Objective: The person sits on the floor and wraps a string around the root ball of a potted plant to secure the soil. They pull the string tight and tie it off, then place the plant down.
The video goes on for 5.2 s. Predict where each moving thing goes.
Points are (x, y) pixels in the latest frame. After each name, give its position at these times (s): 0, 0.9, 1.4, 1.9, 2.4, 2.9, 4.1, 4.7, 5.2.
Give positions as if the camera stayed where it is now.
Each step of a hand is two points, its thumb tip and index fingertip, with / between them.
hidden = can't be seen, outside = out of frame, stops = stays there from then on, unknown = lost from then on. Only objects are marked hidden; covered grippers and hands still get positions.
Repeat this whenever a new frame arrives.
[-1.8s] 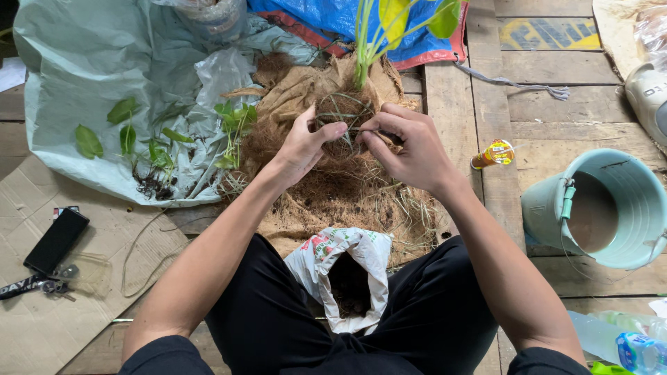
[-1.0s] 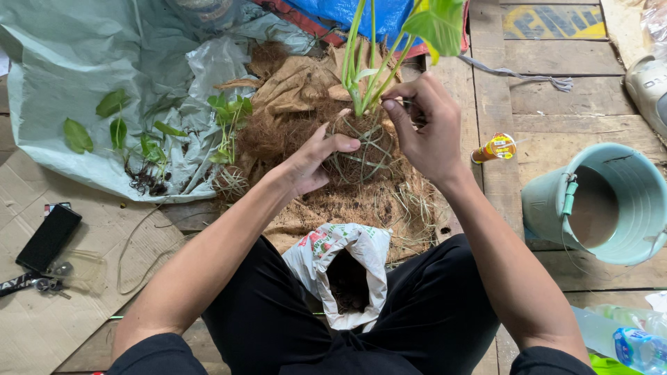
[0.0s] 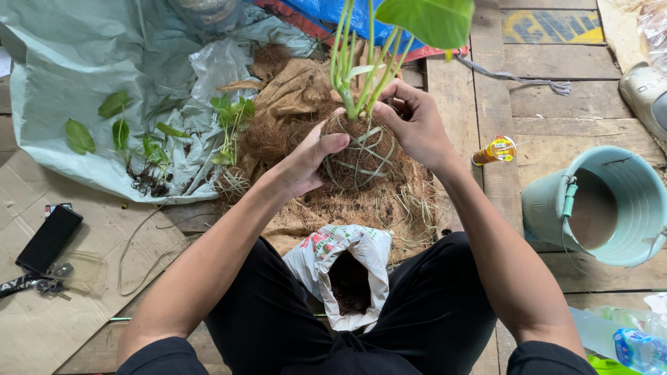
leafy plant with twine-wrapped root ball: (357, 152) (333, 115) (308, 99) (366, 100) (343, 126) (334, 129) (352, 116) (348, 125) (343, 130)
left hand: (344, 141)/(330, 121) (314, 95)/(340, 95) (306, 80)/(286, 76) (297, 84)/(299, 65) (322, 107)/(347, 113) (326, 113)/(334, 120) (361, 152)/(329, 92) (335, 114)/(348, 105) (330, 124)/(331, 108)
right hand: (374, 107)/(375, 109) (359, 128)/(346, 123) (346, 129)/(334, 134) (405, 91)/(365, 129) (377, 110)/(378, 154) (378, 122)/(378, 137) (345, 133)/(373, 100) (357, 139)/(370, 103) (393, 102)/(394, 106)

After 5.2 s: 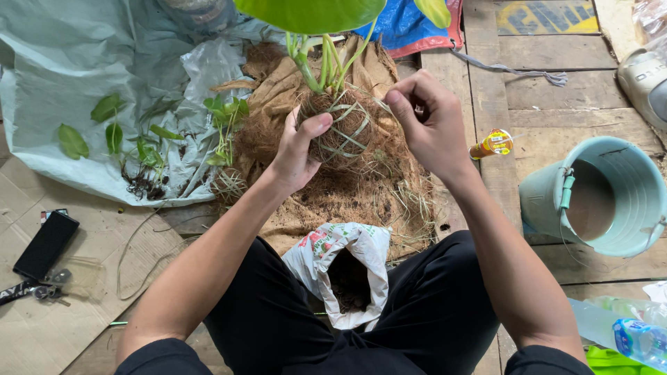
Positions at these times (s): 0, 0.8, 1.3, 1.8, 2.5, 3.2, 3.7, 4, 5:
left hand: (324, 119)/(325, 104) (306, 113)/(339, 112) (317, 116)/(333, 117) (329, 123)/(329, 117) (324, 122)/(318, 106) (326, 119)/(311, 102) (330, 129)/(319, 99) (335, 128)/(333, 103) (321, 116)/(305, 95)
right hand: (387, 96)/(389, 100) (385, 83)/(377, 80) (366, 118)/(365, 110) (354, 131)/(358, 115) (361, 133)/(366, 121) (361, 129)/(356, 117) (363, 132)/(358, 120) (362, 132)/(365, 123) (357, 121)/(355, 112)

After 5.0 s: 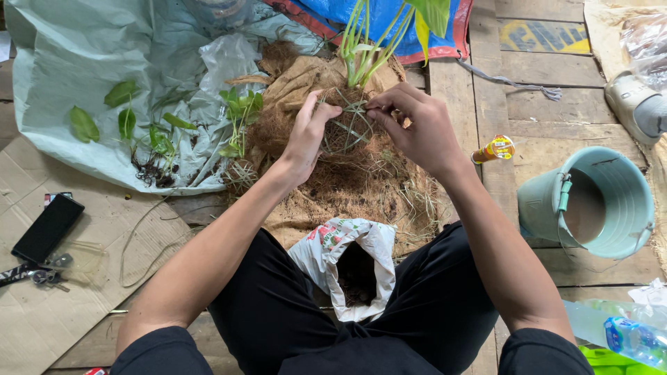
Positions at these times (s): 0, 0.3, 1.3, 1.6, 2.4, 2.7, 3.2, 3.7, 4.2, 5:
leafy plant with twine-wrapped root ball: (345, 122) (348, 122) (343, 117) (342, 116) (348, 108) (349, 110) (350, 114) (350, 109) (348, 112) (350, 119)
left hand: (336, 109)/(318, 91) (337, 107)/(335, 92) (350, 118)/(333, 90) (352, 118)/(332, 88) (361, 114)/(335, 81) (361, 114)/(339, 86) (359, 112)/(340, 87) (362, 114)/(337, 84) (358, 114)/(337, 88) (360, 112)/(343, 91)

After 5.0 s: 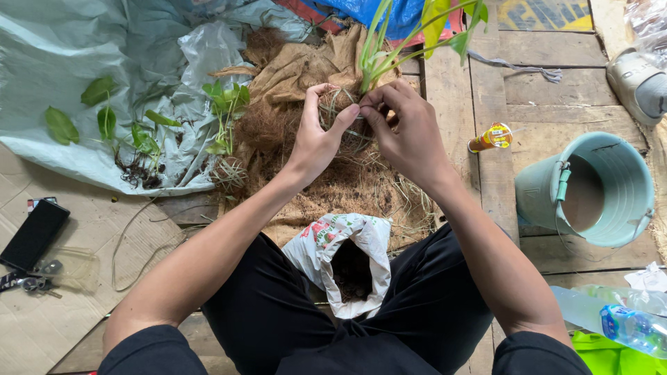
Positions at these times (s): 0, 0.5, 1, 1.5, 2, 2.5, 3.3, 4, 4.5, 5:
leafy plant with twine-wrapped root ball: (343, 117) (345, 119) (339, 115) (342, 118) (342, 119) (348, 122) (325, 132) (247, 147) (237, 161) (237, 166)
left hand: (354, 111)/(335, 86) (353, 114)/(333, 88) (350, 107)/(327, 85) (351, 112)/(331, 90) (350, 110)/(330, 91) (346, 105)/(334, 94) (339, 136)/(308, 107) (279, 188)/(266, 172) (265, 203)/(253, 197) (262, 201)/(249, 210)
right hand: (367, 110)/(368, 104) (367, 112)/(368, 112) (366, 111)/(365, 101) (365, 112)/(370, 107) (366, 116)/(369, 108) (376, 107)/(379, 97) (347, 142)/(351, 110) (289, 177)/(293, 162) (271, 195)/(276, 180) (280, 175)/(282, 180)

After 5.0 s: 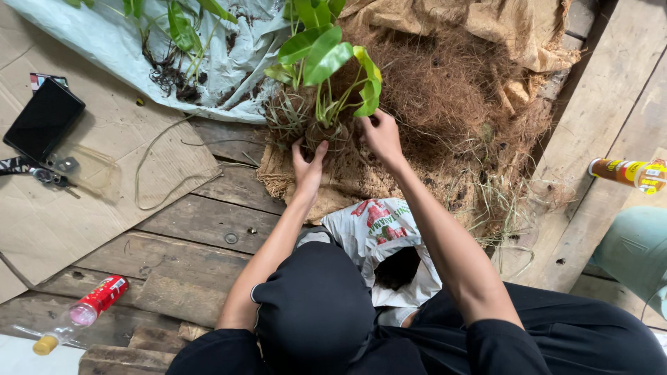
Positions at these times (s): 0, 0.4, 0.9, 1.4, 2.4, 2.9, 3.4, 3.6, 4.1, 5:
long strand of dried twine: hidden hidden hidden (375, 133) (397, 125) (437, 114) (437, 140) (475, 143) (466, 141) (450, 159)
clump of brown coconut fibre: (438, 92) (437, 90) (456, 97) (479, 129) stops
left hand: (326, 145)/(302, 137) (324, 149)/(299, 143) (325, 152)/(295, 151) (346, 162)/(347, 148) (366, 128)/(384, 131) (419, 142)/(419, 143) (399, 151)/(394, 159) (396, 150)/(387, 159) (538, 48)/(540, 83) (393, 169)/(396, 162)
right hand: (358, 113)/(356, 117) (370, 77)/(368, 77) (472, 119)/(462, 122) (406, 149)/(405, 139) (401, 154)/(388, 161) (462, 93)/(447, 84) (573, 41)/(547, 50) (615, 87)/(610, 77) (442, 200)/(444, 134) (522, 123)/(498, 140)

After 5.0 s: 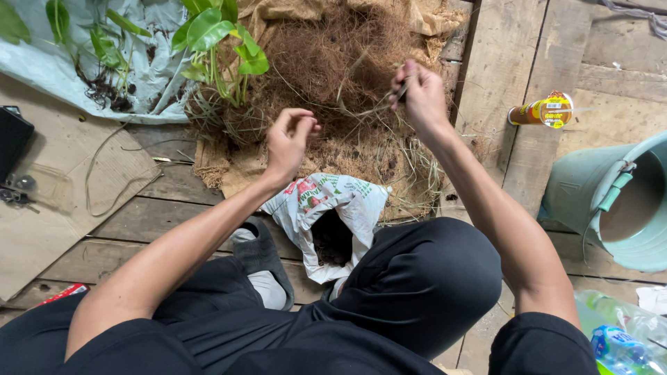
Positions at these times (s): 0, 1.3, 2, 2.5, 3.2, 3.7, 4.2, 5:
long strand of dried twine: (363, 110) (385, 99) (389, 86) (391, 76) (372, 82) (377, 103) (382, 124) (430, 58)
white plastic bag of soil: (329, 221) (329, 221) (329, 221) (329, 221) (329, 221) (340, 201) stops
left hand: (314, 130)/(319, 125) (391, 54)/(389, 54) unknown
right hand: (410, 61)/(395, 82) (390, 88)/(381, 102) (339, 156)/(331, 132) (419, 48)/(405, 72) (353, 148)/(349, 133) (344, 190)/(343, 169) (426, 129)/(418, 133) (399, 87)/(402, 74)

